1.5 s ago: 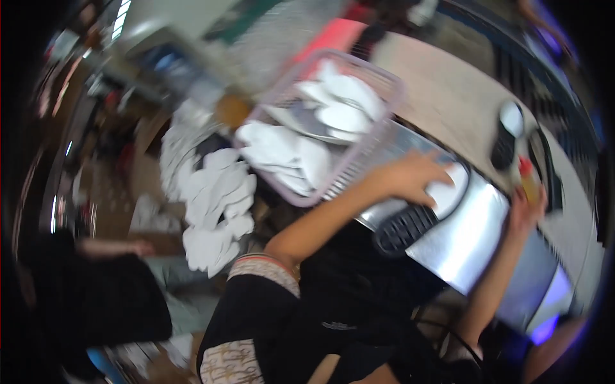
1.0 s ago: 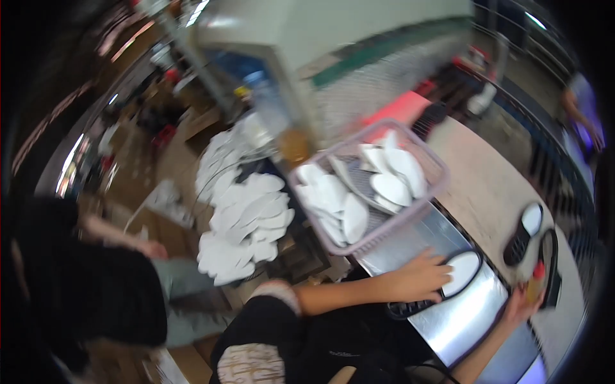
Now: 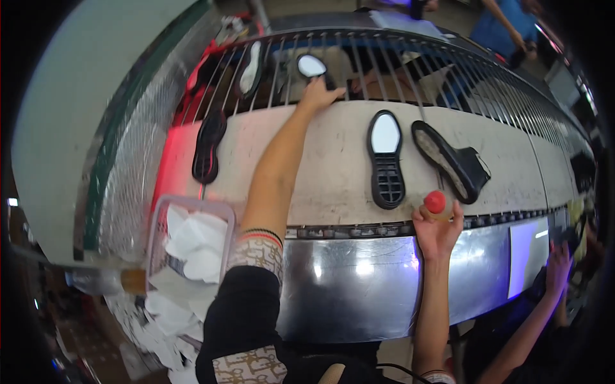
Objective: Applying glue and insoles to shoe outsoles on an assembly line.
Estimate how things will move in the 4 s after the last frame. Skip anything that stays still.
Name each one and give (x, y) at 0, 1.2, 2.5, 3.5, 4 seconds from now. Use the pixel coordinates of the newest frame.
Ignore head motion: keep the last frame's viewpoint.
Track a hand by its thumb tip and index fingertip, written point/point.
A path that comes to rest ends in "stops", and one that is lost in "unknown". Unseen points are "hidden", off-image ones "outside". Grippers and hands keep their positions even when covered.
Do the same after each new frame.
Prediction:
glue bottle with red cap: (436, 207) (457, 182) (450, 210) (377, 246) (405, 227)
black outsole with white pad: (316, 75) (344, 80) stops
black outsole: (209, 146) (308, 321) (323, 309) stops
white insole pad: hidden hidden (340, 295) (326, 310) (342, 316)
left hand: (348, 95)/(327, 80) (315, 341)/(313, 317) (323, 295)/(317, 282) (334, 218)/(359, 220) (336, 235)/(362, 236)
right hand: (459, 203)/(446, 195) (469, 188)/(454, 171) (467, 196)/(454, 184) (387, 241)/(391, 212) (412, 217)/(425, 198)

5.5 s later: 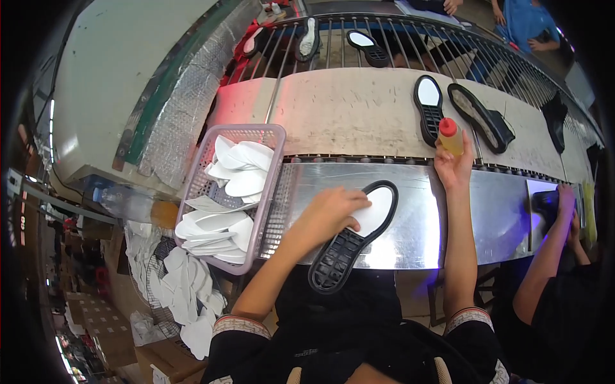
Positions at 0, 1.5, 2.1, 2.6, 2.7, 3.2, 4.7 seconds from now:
glue bottle with red cap: (451, 137) (466, 132) (468, 136) (466, 141) (466, 142) (465, 142) (480, 160)
black outsole: (352, 236) (265, 112) (265, 112) (265, 112) (265, 112) (303, 92) (277, 99)
white insole pad: (373, 210) (276, 97) (276, 97) (276, 97) (276, 97) (312, 76) (282, 88)
black ankle boot upper: (255, 41) (255, 41) (255, 41) (255, 41) (255, 41) (255, 41) (267, 36)
left hand: (361, 231)/(368, 209) (480, 254)/(498, 246) (384, 340)/(403, 313) (237, 350)/(247, 320) (234, 325)/(243, 297) (307, 97)/(301, 80) (263, 42)/(259, 48)
right hand: (464, 131)/(451, 129) (474, 141)/(458, 135) (478, 136)/(459, 130) (482, 135)/(462, 130) (477, 136)/(458, 131) (476, 137)/(458, 128) (484, 149)/(467, 143)

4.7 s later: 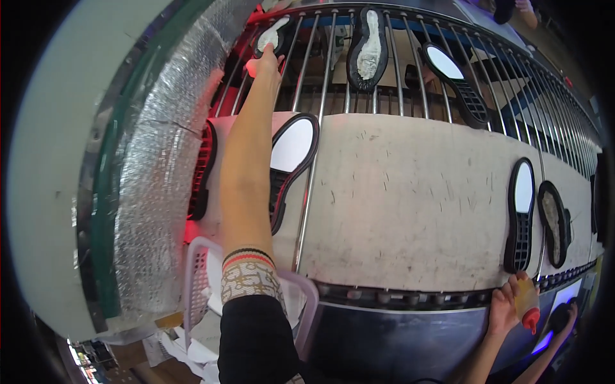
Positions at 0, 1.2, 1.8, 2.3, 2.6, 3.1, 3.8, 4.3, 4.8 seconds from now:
glue bottle with red cap: (527, 302) (502, 272) (513, 270) (514, 272) (484, 281) (516, 290) (396, 335) (344, 353) (340, 356)
black ankle boot upper: (273, 36) (446, 184) (456, 220) (450, 216) (453, 210) (453, 210) (453, 210) (453, 210) hidden
left hand: (268, 44)/(261, 52) (388, 110)/(414, 112) (443, 156)/(451, 153) (473, 231)/(480, 199) (461, 260)/(469, 242) (457, 315)/(474, 296) (373, 366)/(357, 341) (355, 361)/(337, 340) (357, 364)/(334, 337)
right hand: (536, 285)/(525, 276) (522, 267)/(512, 257) (528, 262)/(514, 254) (517, 289)/(505, 255) (476, 289)/(479, 262) (526, 286)/(539, 266) (381, 355)/(399, 315) (392, 373)/(422, 359) (425, 347)/(452, 332)

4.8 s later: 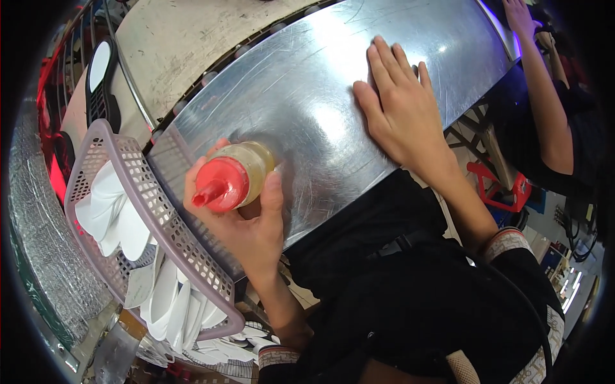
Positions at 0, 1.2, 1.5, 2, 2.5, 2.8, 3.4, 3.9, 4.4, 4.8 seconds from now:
glue bottle with red cap: (235, 176) (229, 176) (224, 177) (224, 172) (225, 167) (228, 166) (219, 171) (220, 175) (222, 185) (232, 171)
left hand: (276, 171)/(198, 157) (271, 172)/(195, 159) (264, 172)/(192, 158) (266, 169)/(198, 158) (262, 169)/(195, 152) (268, 166)/(195, 153) (259, 170)/(192, 158) (258, 173)/(195, 159) (258, 179)/(195, 161) (275, 170)/(203, 156)
right hand: (360, 88)/(377, 51) (331, 151)/(367, 89) (327, 132)/(365, 76) (327, 148)/(367, 88) (330, 157)/(368, 97) (326, 113)/(374, 57) (325, 131)/(362, 71) (330, 99)/(374, 55) (327, 136)/(355, 73) outside

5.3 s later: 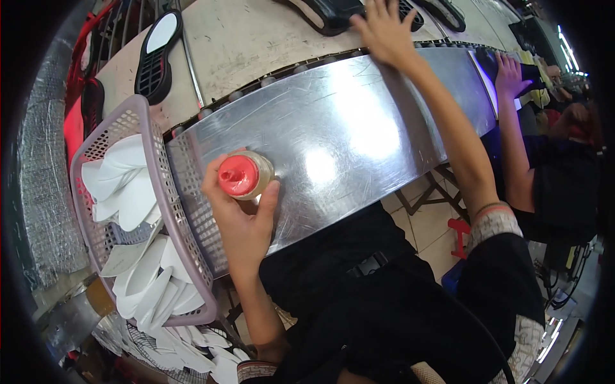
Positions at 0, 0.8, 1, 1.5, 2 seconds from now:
left hand: (282, 181)/(229, 151) (274, 181)/(220, 155) (273, 182)/(218, 155) (271, 189)/(214, 162) (274, 192)/(216, 163)
right hand: (368, 22)/outside (319, 56)/(308, 30) (342, 99)/(340, 63) (371, 130)/(374, 94) (374, 130)/(375, 96)

